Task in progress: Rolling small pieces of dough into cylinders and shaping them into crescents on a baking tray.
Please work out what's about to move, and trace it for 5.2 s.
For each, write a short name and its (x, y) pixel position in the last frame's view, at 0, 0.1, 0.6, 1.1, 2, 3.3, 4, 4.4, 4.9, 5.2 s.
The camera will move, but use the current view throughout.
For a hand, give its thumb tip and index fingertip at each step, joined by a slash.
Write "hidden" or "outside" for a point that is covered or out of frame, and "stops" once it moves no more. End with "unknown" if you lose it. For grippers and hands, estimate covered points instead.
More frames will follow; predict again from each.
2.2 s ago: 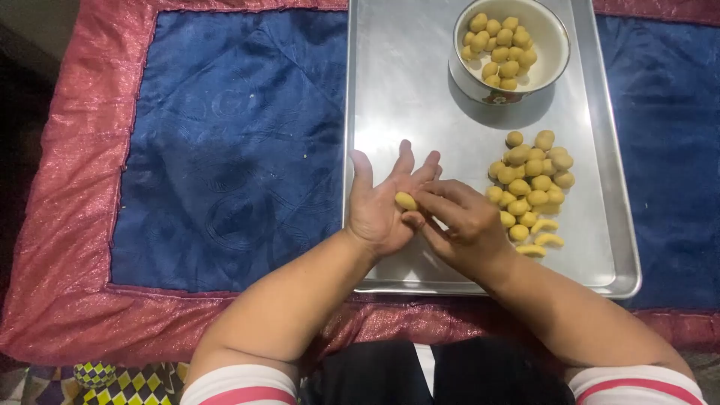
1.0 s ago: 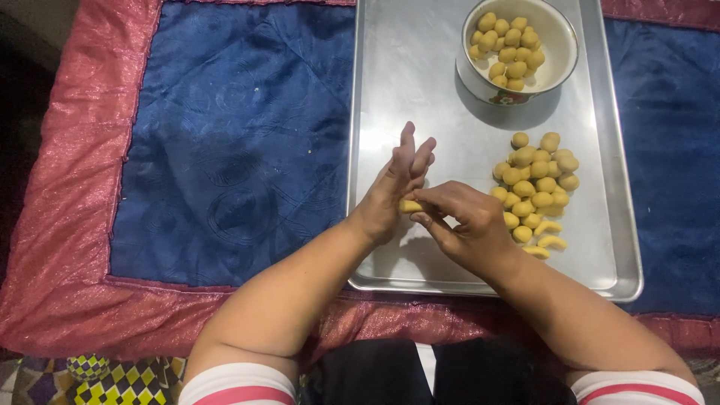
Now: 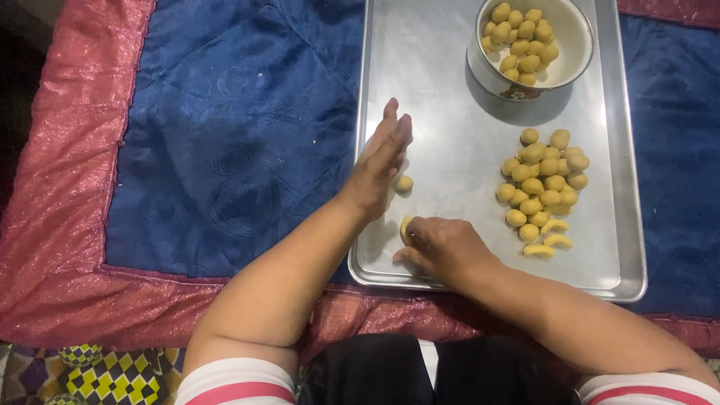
yellow dough piece: (405, 228) (407, 228) (415, 239) hidden hidden (419, 194) (398, 227) (386, 244) (379, 254) (379, 254)
left hand: (402, 117)/(392, 102) (402, 119)/(394, 98) (425, 129)/(408, 112) (395, 135)/(433, 139) (365, 135)/(438, 132) (353, 140)/(435, 139) (442, 186)/(424, 115) (325, 92)/(360, 69) (346, 97)/(379, 89) (380, 100)/(395, 99)
right hand: (400, 251)/(410, 237) (406, 248)/(417, 229) (423, 238)/(406, 236) (413, 197)/(411, 191) (379, 277)/(407, 161) (449, 209)/(454, 116) (434, 195)/(431, 193) (391, 254)/(398, 245) (382, 255)/(390, 233) (398, 215)/(394, 187)

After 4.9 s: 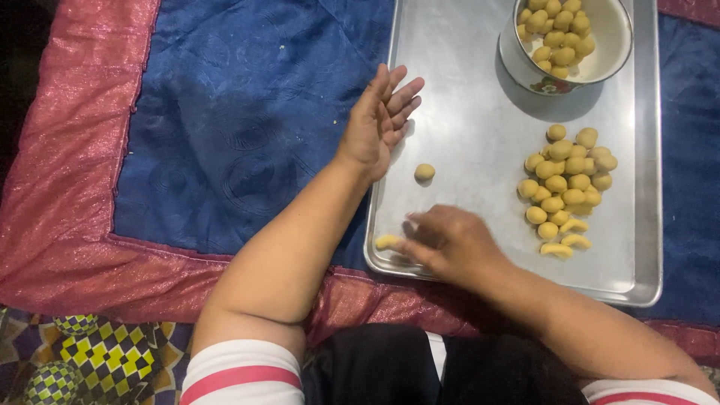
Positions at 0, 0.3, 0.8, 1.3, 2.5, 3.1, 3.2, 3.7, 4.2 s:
left hand: (376, 75)/(407, 69) (412, 81)/(422, 82) (408, 121)/(455, 142) (412, 236)/(457, 110) (388, 128)/(451, 127) (380, 122)/(448, 122) (389, 128)/(461, 125) (424, 136)/(472, 127) (376, 117)/(468, 111)
right hand: (399, 246)/(408, 223) (416, 205)/(414, 175) (429, 193)/(428, 151) (408, 220)/(455, 111) (435, 149)/(499, 87) (399, 258)/(438, 145) (432, 158)/(485, 95) (395, 263)/(445, 147) (410, 198)/(449, 127)

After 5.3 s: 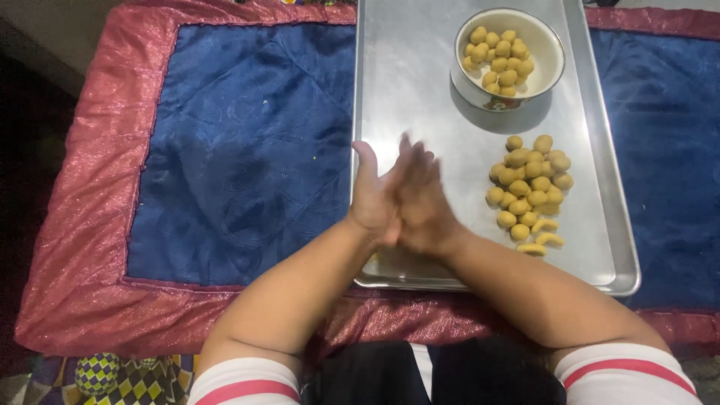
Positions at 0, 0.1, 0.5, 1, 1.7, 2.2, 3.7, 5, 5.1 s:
yellow dough piece: hidden hidden hidden hidden hidden (405, 198) (372, 238) stops
left hand: (341, 144)/(413, 137) (356, 158)/(417, 147) (359, 160)/(418, 149) (359, 160)/(418, 150) (359, 157)/(427, 136) (348, 157)/(418, 149) (348, 113)/(365, 114) (371, 128)/(370, 125) (371, 127)/(369, 124)
right hand: (372, 217)/(397, 153) (400, 183)/(439, 111) (410, 176)/(441, 107) (380, 294)/(397, 172) (386, 261)/(412, 155) (392, 189)/(444, 116) (377, 241)/(379, 234) (375, 280)/(382, 267) (377, 271)/(382, 257)

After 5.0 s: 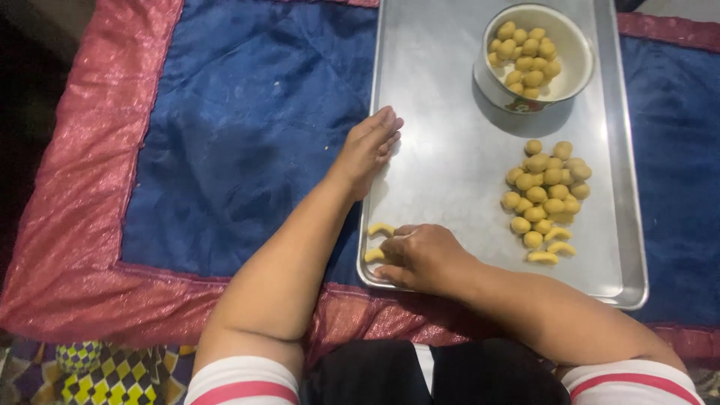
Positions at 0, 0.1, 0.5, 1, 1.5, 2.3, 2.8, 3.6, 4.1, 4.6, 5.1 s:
yellow dough piece: (524, 181) (524, 181) (524, 181) (483, 193) (438, 206) hidden hidden hidden hidden hidden (434, 205)
left hand: (389, 113)/(385, 110) (390, 112)/(384, 109) (402, 119)/(397, 110) (400, 123)/(402, 120) (424, 143)/(455, 173) (377, 138)/(445, 136) (398, 151)/(443, 153) (367, 146)/(441, 142) (394, 153)/(446, 149) (397, 147)/(446, 155) (369, 139)/(444, 128)
right hand: (383, 272)/(390, 259) (386, 262)/(390, 249) (444, 208)/(444, 189) (542, 201)/(527, 174) (440, 208)/(447, 165) (409, 179)/(451, 115) (390, 287)/(421, 173) (392, 254)/(428, 160) (432, 166)/(487, 108) (391, 295)/(424, 178) (405, 205)/(446, 137)

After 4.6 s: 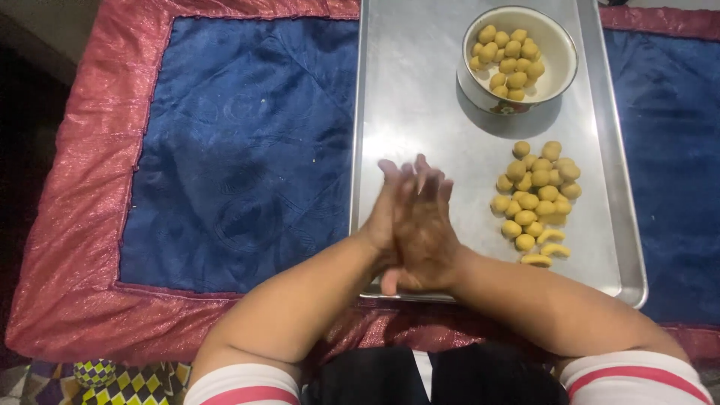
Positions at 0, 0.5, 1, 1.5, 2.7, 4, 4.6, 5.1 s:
yellow dough piece: hidden (415, 214) hidden hidden (414, 209) (390, 205) (366, 211) (370, 209)
left hand: (376, 158)/(429, 163) (346, 152)/(423, 136) (375, 163)/(432, 153) (369, 174)/(424, 145) (361, 168)/(418, 151) (355, 128)/(355, 108) (339, 112)/(353, 110) (346, 113)/(357, 112)
right hand: (377, 305)/(402, 188) (388, 214)/(424, 146) (402, 199)/(455, 119) (385, 305)/(402, 184) (409, 224)/(442, 128) (395, 211)/(395, 194) (370, 218)/(371, 207) (368, 250)/(371, 232)

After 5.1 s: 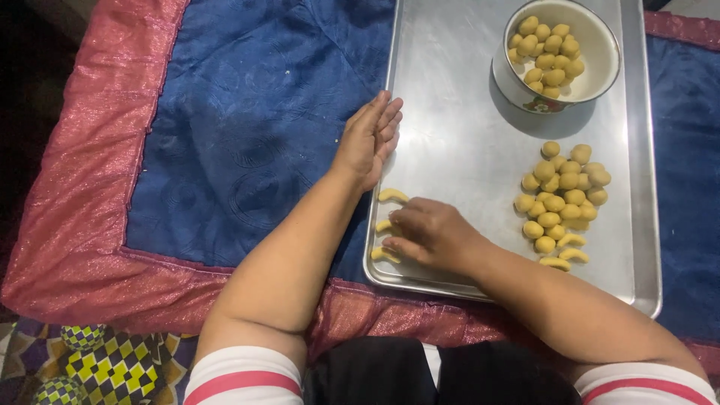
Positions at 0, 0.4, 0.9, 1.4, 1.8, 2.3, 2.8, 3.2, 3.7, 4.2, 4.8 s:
yellow dough piece: (524, 204) (524, 204) (524, 204) (524, 204) (510, 205) (489, 206) (465, 208) hidden hidden hidden hidden
left hand: (379, 92)/(385, 92) (381, 95)/(385, 93) (382, 95)/(387, 91) (383, 97)/(388, 93) (384, 97)/(387, 94) (420, 131)/(419, 129) (450, 152)/(477, 174) (371, 130)/(438, 141) (396, 149)/(450, 144) (391, 126)/(446, 139) (404, 133)/(467, 146)
right hand: (388, 236)/(391, 218) (385, 230)/(384, 218) (394, 206)/(394, 186) (396, 196)/(397, 185) (462, 177)/(468, 156) (517, 216)/(523, 205) (461, 212)/(468, 178) (396, 281)/(400, 171) (415, 170)/(490, 97) (396, 276)/(428, 169) (408, 250)/(447, 148)

